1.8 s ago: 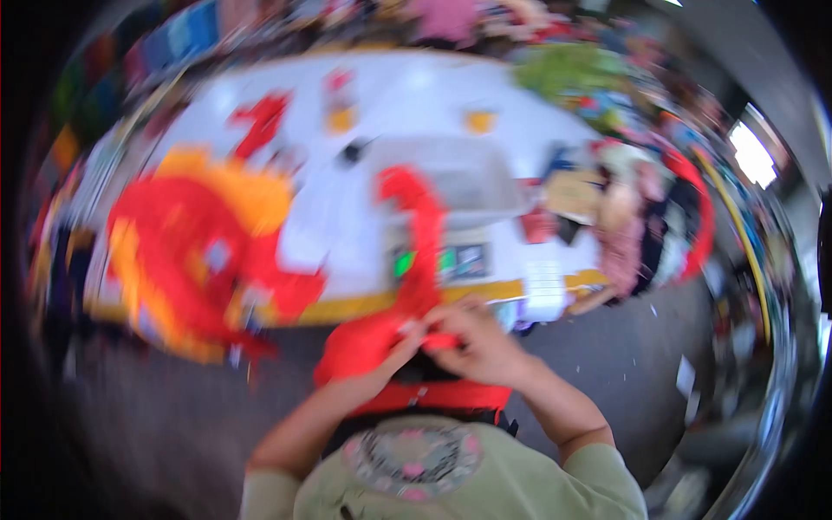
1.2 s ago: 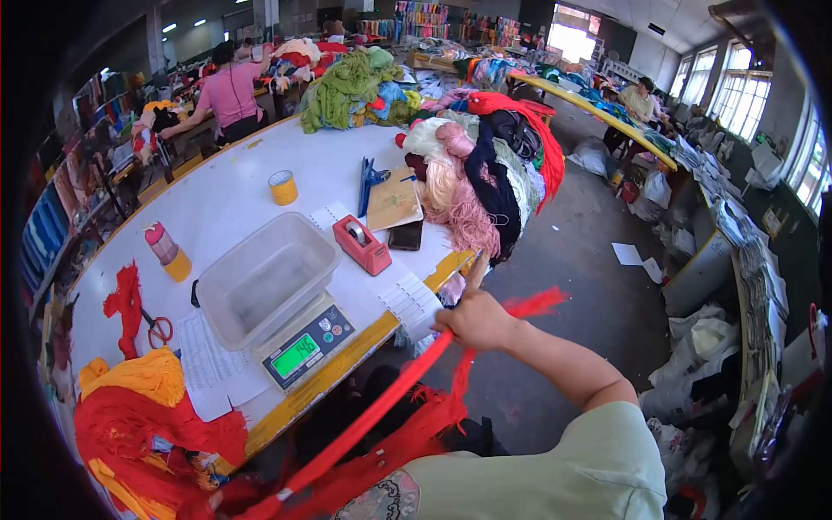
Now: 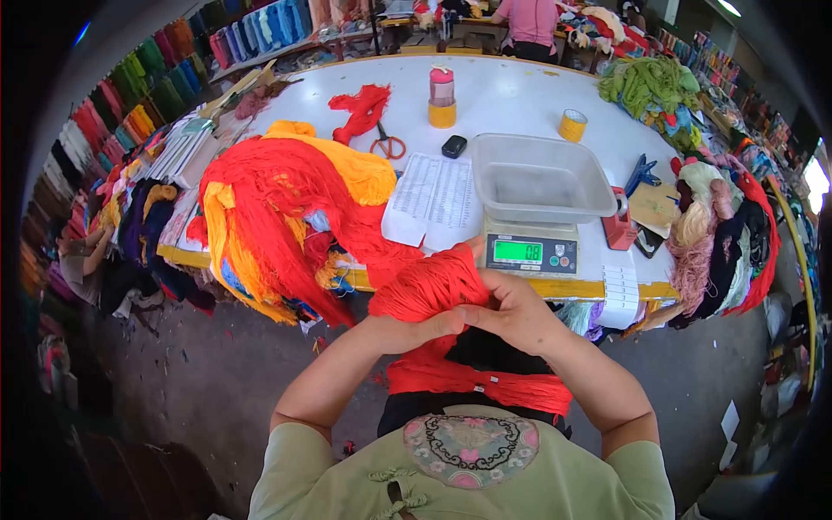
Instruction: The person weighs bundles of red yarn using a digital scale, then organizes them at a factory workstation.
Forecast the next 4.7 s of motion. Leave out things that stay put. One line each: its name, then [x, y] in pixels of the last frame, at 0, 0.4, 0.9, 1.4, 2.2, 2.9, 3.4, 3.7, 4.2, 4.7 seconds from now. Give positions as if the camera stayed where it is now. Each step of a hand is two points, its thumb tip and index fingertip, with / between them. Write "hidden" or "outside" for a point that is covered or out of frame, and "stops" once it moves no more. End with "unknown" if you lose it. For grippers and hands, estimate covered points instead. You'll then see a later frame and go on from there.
large red yarn hank: [426, 289] [437, 280] [422, 318] [331, 279] [335, 278] [357, 269] [362, 265] [362, 265] [452, 296] [458, 299]
small red yarn bundle: hidden hidden [496, 310] [561, 334] [646, 145] [520, 188] [523, 189] [523, 189] [524, 224] [530, 229]
left hand: [464, 319]/[478, 256] [479, 292]/[485, 263] [407, 310]/[418, 301] [187, 199]/[191, 205] [366, 231]/[378, 231] [377, 238]/[385, 241] [379, 238]/[387, 241] [383, 239]/[389, 243] [453, 263]/[497, 256] [493, 282]/[511, 276]
right hand: [460, 309]/[453, 296] [492, 278]/[494, 271] [531, 316]/[525, 319] [637, 337]/[635, 343] [756, 67]/[736, 72] [553, 216]/[550, 202] [570, 252]/[563, 223] [554, 242]/[548, 220] [502, 292]/[503, 285] [517, 292]/[508, 280]

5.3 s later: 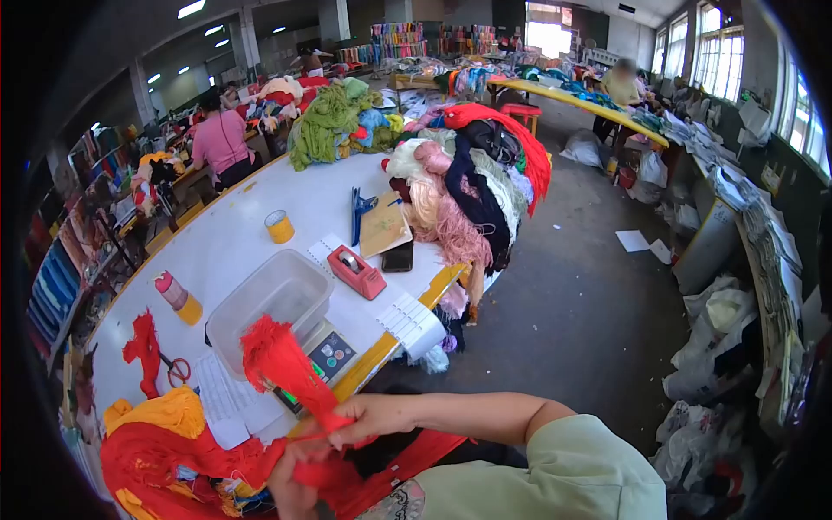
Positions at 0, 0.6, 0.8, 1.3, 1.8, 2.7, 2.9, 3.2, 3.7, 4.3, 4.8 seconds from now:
large red yarn hank: [318, 473] [284, 488] [272, 493] [340, 459] [324, 482] [329, 476] [318, 481] [330, 493] [301, 470] [303, 483] outside
small red yarn bundle: [293, 373] [564, 279] [525, 367] [385, 431] [349, 462] hidden hidden hidden [341, 439] [341, 449] [334, 492]
small white label: hidden hidden hidden hidden [406, 334] [344, 440] [337, 449] [348, 449] [337, 451] [332, 450] [343, 489]
left hand: [279, 452]/[297, 458] [180, 491]/[188, 466] [268, 486]/[279, 457] [377, 442]/[370, 413] [358, 460]/[343, 433] [361, 454]/[332, 421] [353, 460]/[322, 428] [353, 461]/[338, 445] [332, 448]/[342, 459] [328, 456]/[326, 453] outside
right hand: [333, 431]/[337, 439] [528, 292]/[531, 293] [448, 401]/[453, 395] [398, 433]/[408, 434] [411, 339]/[399, 329] [345, 448]/[353, 444] [344, 455]/[343, 450] [351, 452]/[344, 438] [346, 449]/[338, 442] [360, 451]/[347, 437] [463, 387]/[471, 383]

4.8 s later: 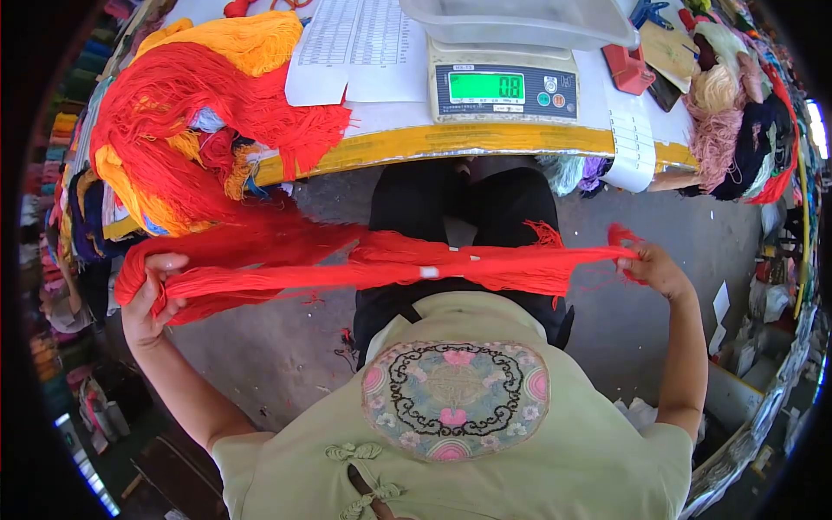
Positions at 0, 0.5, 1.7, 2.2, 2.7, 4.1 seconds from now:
large red yarn hank: [150, 266] [215, 259] [474, 239] hidden hidden [277, 165]
small red yarn bundle: [416, 272] [407, 359] hidden hidden hidden hidden
left hand: [152, 274]/[178, 257] [301, 401]/[338, 90] [402, 212]/[424, 227] unknown
right hand: [617, 266]/[620, 267] [372, 263]/[353, 199] [562, 224]/[537, 227] unknown

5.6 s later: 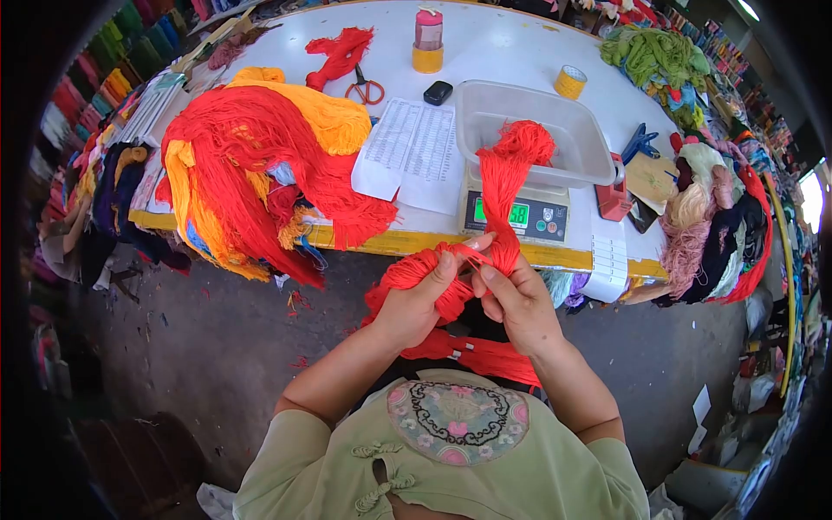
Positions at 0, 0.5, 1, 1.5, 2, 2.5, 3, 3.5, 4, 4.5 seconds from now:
large red yarn hank: [416, 279] [423, 279] [277, 262] [428, 299] [446, 306] [449, 296] [429, 299] [421, 315] [436, 300] [428, 300]
small red yarn bundle: [507, 175] [508, 184] [545, 240] [512, 309] [497, 319] [497, 301] [494, 309] [490, 317] [515, 321] [512, 309]
small white label: hidden hidden hidden hidden [618, 280] [600, 292] [495, 299] [498, 309] [501, 319] [504, 303]
left hand: [447, 251]/[487, 242] [454, 258]/[488, 247] [211, 224]/[222, 203] [501, 323]/[522, 281] [497, 320]/[510, 309] [505, 313]/[515, 284] [486, 316]/[498, 262] [488, 325]/[496, 307] [491, 325]/[492, 329] [497, 306]/[498, 274]
right hand: [487, 271]/[473, 258] [497, 269]/[480, 255] [569, 358]/[573, 354] [508, 330]/[508, 332] [616, 288]/[624, 273] [592, 298]/[604, 291] [499, 295]/[489, 281] [501, 319]/[504, 285] [502, 324]/[511, 313] [504, 319]/[516, 279]

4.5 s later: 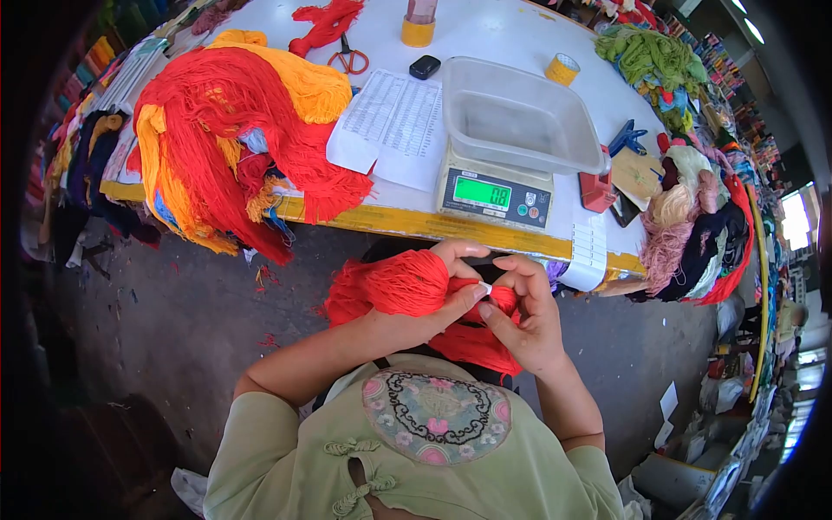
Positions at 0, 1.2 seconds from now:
large red yarn hank: [403, 282] [296, 263]
small red yarn bundle: [494, 296] [381, 313]
left hand: [477, 292]/[480, 257] [312, 380]/[377, 172]
right hand: [483, 306]/[499, 264] [401, 313]/[401, 264]

